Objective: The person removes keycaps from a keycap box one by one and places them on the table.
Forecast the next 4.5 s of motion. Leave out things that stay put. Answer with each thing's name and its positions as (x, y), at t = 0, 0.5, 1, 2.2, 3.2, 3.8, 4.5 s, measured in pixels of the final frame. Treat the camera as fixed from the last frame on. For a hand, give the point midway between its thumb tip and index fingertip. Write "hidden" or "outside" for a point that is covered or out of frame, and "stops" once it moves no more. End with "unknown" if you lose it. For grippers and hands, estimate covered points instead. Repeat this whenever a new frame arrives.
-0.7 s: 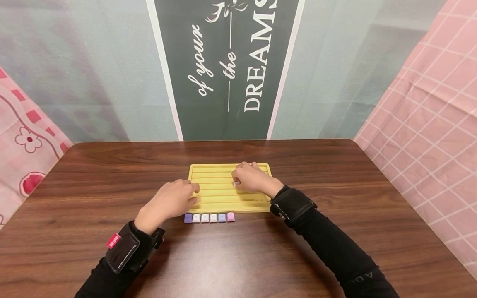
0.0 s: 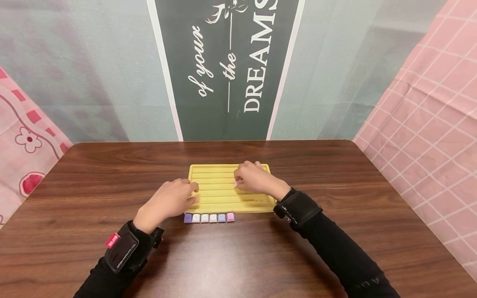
white keycap: (237, 184) (241, 184) (243, 195) (239, 217) stops
left hand: (200, 199) (207, 199) (216, 202) (228, 223) (224, 221) stops
right hand: (241, 187) (243, 187) (247, 199) (245, 221) stops

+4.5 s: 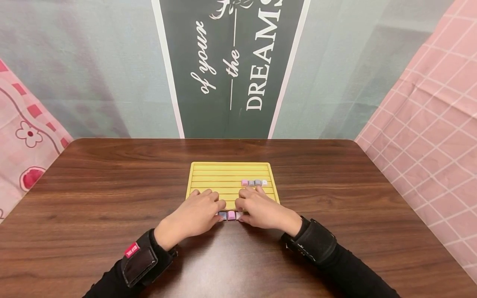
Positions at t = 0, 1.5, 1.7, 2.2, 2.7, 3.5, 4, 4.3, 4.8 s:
left hand: (224, 219) (216, 205) (214, 202) (209, 199) (205, 197) stops
right hand: (246, 220) (247, 211) (248, 205) (251, 191) (251, 185) stops

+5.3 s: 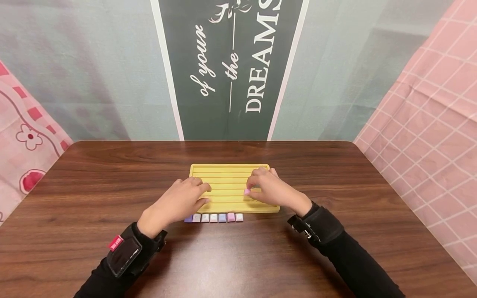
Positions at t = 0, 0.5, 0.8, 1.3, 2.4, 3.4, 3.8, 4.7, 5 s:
pink keycap: (247, 192) (246, 198) (247, 201) (248, 206) (245, 244) stops
left hand: (212, 199) (217, 204) (218, 207) (219, 212) (219, 218) (228, 227) (231, 232) (231, 240) (231, 238)
right hand: (251, 197) (251, 204) (252, 206) (252, 210) (255, 223) (250, 240) (248, 245) (249, 251) (250, 249)

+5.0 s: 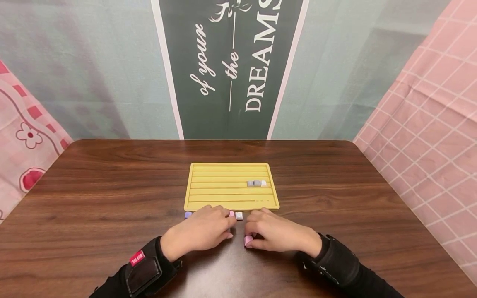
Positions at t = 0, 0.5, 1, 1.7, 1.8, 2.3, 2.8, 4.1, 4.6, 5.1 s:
pink keycap: (248, 241) (249, 231) (248, 221) (247, 216) stops
left hand: (234, 236) (234, 232) (231, 227) (228, 225) (227, 225) (227, 224) (227, 224) (226, 223) (222, 216) (222, 214)
right hand: (253, 246) (254, 235) (252, 226) (252, 221) (251, 220) (251, 219) (252, 219) (253, 218) (258, 205) (268, 193)

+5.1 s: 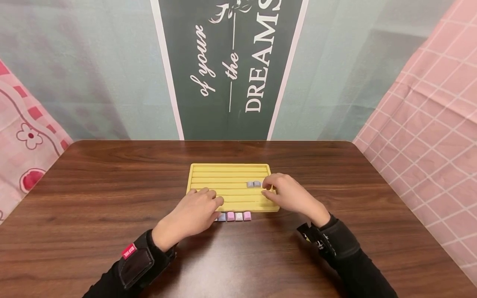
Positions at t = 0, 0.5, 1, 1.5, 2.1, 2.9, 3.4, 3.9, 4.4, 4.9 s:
left hand: (222, 214) (228, 207) (242, 192) (250, 186) (255, 184) (255, 184) (256, 183) (257, 182) (259, 188) (264, 205)
right hand: (267, 193) (272, 190) (275, 189) (277, 188) (277, 188) (277, 188) (279, 188) (278, 187) (276, 190) (275, 195)

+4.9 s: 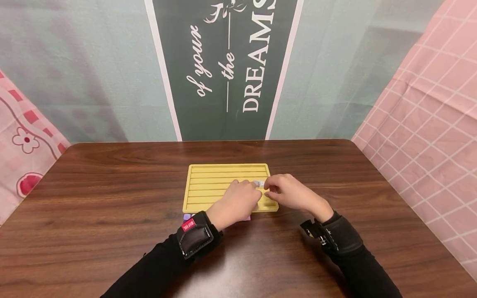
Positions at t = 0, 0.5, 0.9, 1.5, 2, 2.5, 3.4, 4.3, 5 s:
left hand: (260, 206) (262, 218) (263, 220) (263, 220) (262, 216) (261, 216) (258, 211) (234, 196) (223, 194)

